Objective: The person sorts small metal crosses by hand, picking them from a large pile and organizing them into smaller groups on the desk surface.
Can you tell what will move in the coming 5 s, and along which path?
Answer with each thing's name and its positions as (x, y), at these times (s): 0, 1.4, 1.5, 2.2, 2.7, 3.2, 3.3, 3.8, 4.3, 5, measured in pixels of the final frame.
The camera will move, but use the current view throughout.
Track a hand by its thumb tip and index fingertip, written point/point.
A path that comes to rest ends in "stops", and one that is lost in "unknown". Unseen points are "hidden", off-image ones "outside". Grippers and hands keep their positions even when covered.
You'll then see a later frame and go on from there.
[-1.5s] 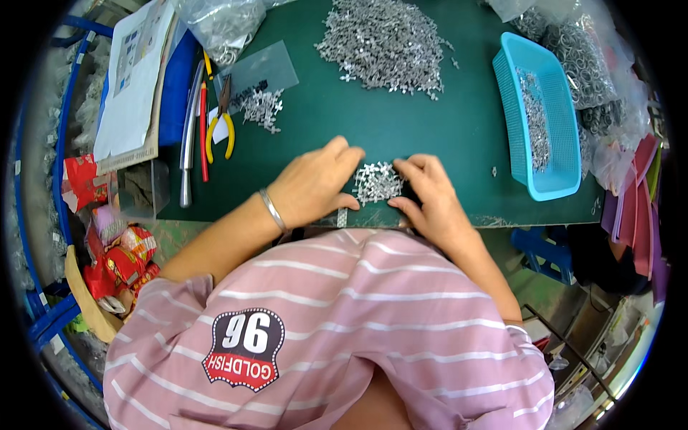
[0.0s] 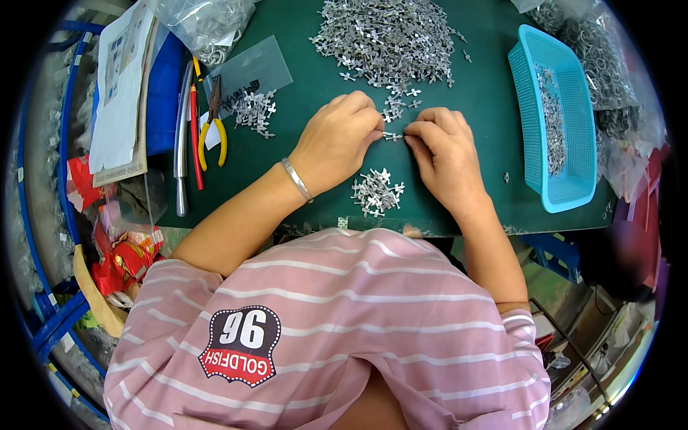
small silver metal cross: (391, 135) (405, 162) (405, 162) (405, 162) (405, 162) (405, 162) (405, 162) (405, 162) hidden hidden
small silver metal cross: hidden hidden hidden (423, 148) (398, 157) hidden hidden hidden hidden hidden
left hand: (374, 134)/(375, 127) (374, 146)/(379, 135) (373, 145)/(378, 135) (383, 148)/(388, 143) (394, 161)/(397, 146) (255, 110)/(249, 97) (257, 115)/(252, 99) (333, 158)/(341, 150) (389, 160)/(396, 156) (376, 145)/(379, 139)
right hand: (409, 141)/(409, 130) (431, 141)/(422, 132) (435, 138)/(427, 130) (440, 147)/(444, 143) (409, 151)/(414, 147) (445, 388)/(474, 359) (408, 415)/(444, 399) (433, 406)/(451, 421) (414, 168)/(415, 162) (437, 146)/(434, 137)

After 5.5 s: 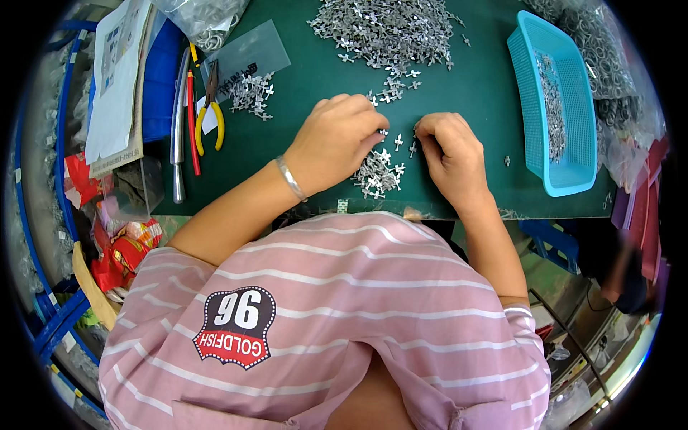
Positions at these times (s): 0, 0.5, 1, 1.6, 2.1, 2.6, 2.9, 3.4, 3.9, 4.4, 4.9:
small silver metal cross: hidden hidden hidden hidden hidden hidden hidden (398, 122) (378, 114) stops
left hand: (374, 133)/(379, 126) (377, 133)/(380, 130) (371, 159)/(376, 154) (367, 141)/(372, 133) (369, 104)/(371, 98) (365, 100)/(370, 91) (372, 110)/(376, 102) (368, 118)/(378, 111) (370, 99)/(372, 93) (376, 113)/(378, 107) (361, 114)/(362, 106)
right hand: (426, 132)/(427, 130) (430, 137)/(431, 134) (428, 167)/(430, 166) (413, 146)/(411, 141) (410, 114)/(408, 110) (405, 113)/(401, 107) (423, 116)/(415, 108) (408, 123)/(407, 119) (427, 122)/(425, 119) (428, 138)/(428, 133) (422, 117)/(423, 112)

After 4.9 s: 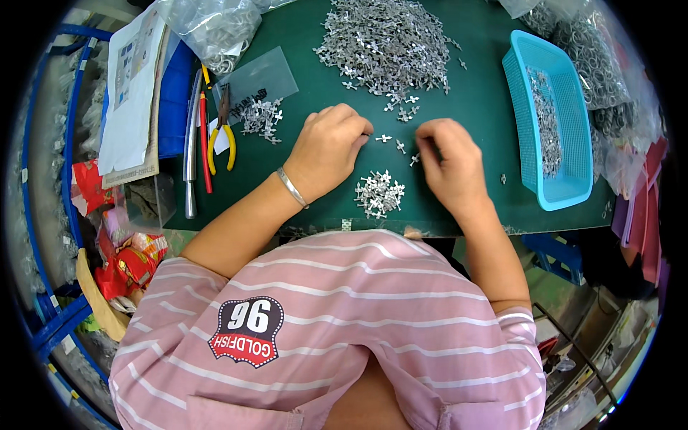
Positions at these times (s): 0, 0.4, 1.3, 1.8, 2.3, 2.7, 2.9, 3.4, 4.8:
small silver metal cross: hidden hidden (413, 109) (393, 139) (282, 111) hidden hidden hidden hidden
left hand: (364, 138)/(366, 131) (383, 153)/(384, 141) (289, 115)/(289, 109) (386, 147)/(387, 135) (280, 116)/(281, 108) (392, 120)/(397, 109) (388, 118)/(391, 112) (354, 119)/(363, 117) (369, 115)/(375, 110)
right hand: (421, 141)/(422, 136) (412, 151)/(412, 146) (414, 116)/(413, 104) (403, 136)/(400, 132) (405, 117)/(399, 107) (424, 117)/(423, 110) (437, 120)/(434, 112) (407, 119)/(409, 116) (431, 113)/(428, 108)

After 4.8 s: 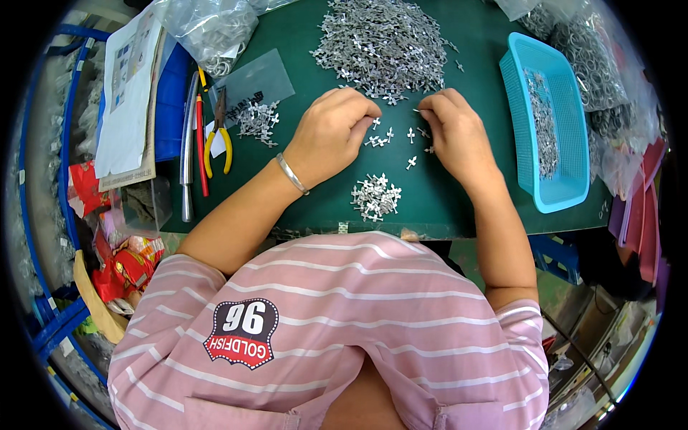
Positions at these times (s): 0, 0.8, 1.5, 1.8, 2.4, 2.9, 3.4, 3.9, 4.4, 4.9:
small silver metal cross: (416, 111) (385, 139) (366, 126) (358, 120) hidden hidden hidden hidden hidden hidden
left hand: (365, 118)/(371, 113) (369, 136)/(371, 128) (394, 159)/(400, 153) (347, 121)/(346, 115) (364, 138)/(366, 131) (365, 146)/(370, 142) (373, 127)/(377, 117) (361, 129)/(364, 125) (355, 135)/(358, 131) (354, 142)/(357, 138)
right hand: (427, 115)/(424, 110) (394, 140)/(395, 124) (438, 163)/(437, 159) (436, 153)/(440, 148) (397, 140)/(390, 131) (401, 149)/(396, 145) (427, 134)/(426, 129) (429, 140)/(429, 137) (434, 130)/(433, 127) (432, 157)/(434, 153)

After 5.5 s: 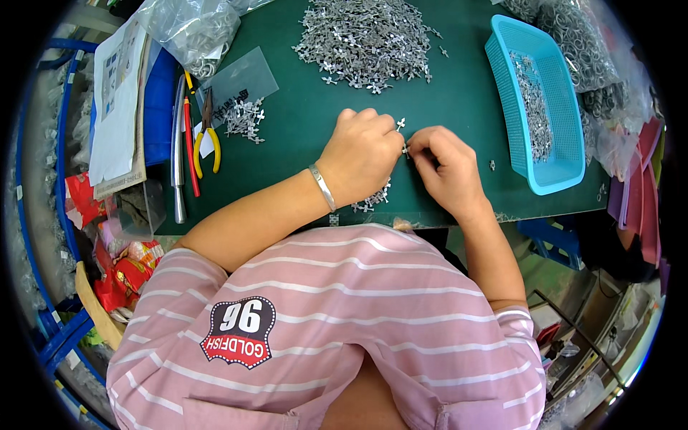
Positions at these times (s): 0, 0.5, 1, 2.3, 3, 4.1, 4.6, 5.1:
left hand: (393, 151)/(392, 151) (368, 100)/(369, 89) (366, 109)/(369, 101) (288, 109)/(288, 103) (341, 106)/(348, 101) (324, 109)/(323, 100) (325, 132)/(324, 125) (345, 127)/(345, 123)
right hand: (418, 151)/(420, 148) (395, 102)/(391, 97) (395, 105)/(394, 99) (399, 100)/(394, 94) (406, 116)/(400, 112) outside (424, 122)/(422, 114) (403, 112)/(402, 108)

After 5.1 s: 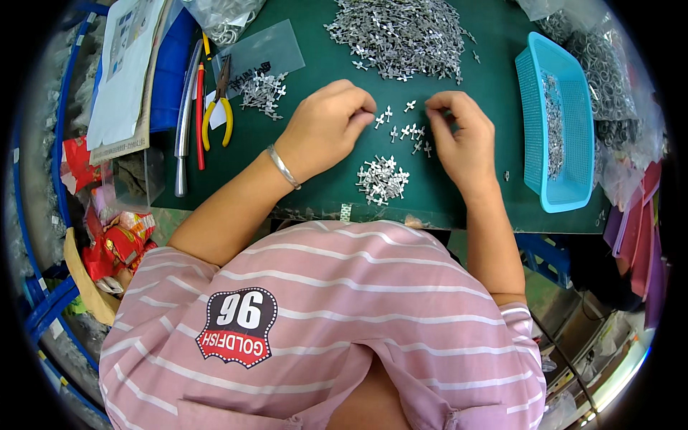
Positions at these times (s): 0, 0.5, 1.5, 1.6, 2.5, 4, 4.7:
left hand: (368, 115)/(369, 110) (367, 117)/(365, 113) (382, 126)/(385, 119) (389, 136)/(391, 129) (399, 133)/(407, 131) (366, 134)/(373, 130) (380, 129)/(384, 122)
right hand: (429, 108)/(430, 104) (396, 114)/(396, 111) (420, 127)/(419, 121) (410, 137)/(410, 132) (431, 149)/(432, 146) (430, 138)/(431, 135) (413, 138)/(408, 133)

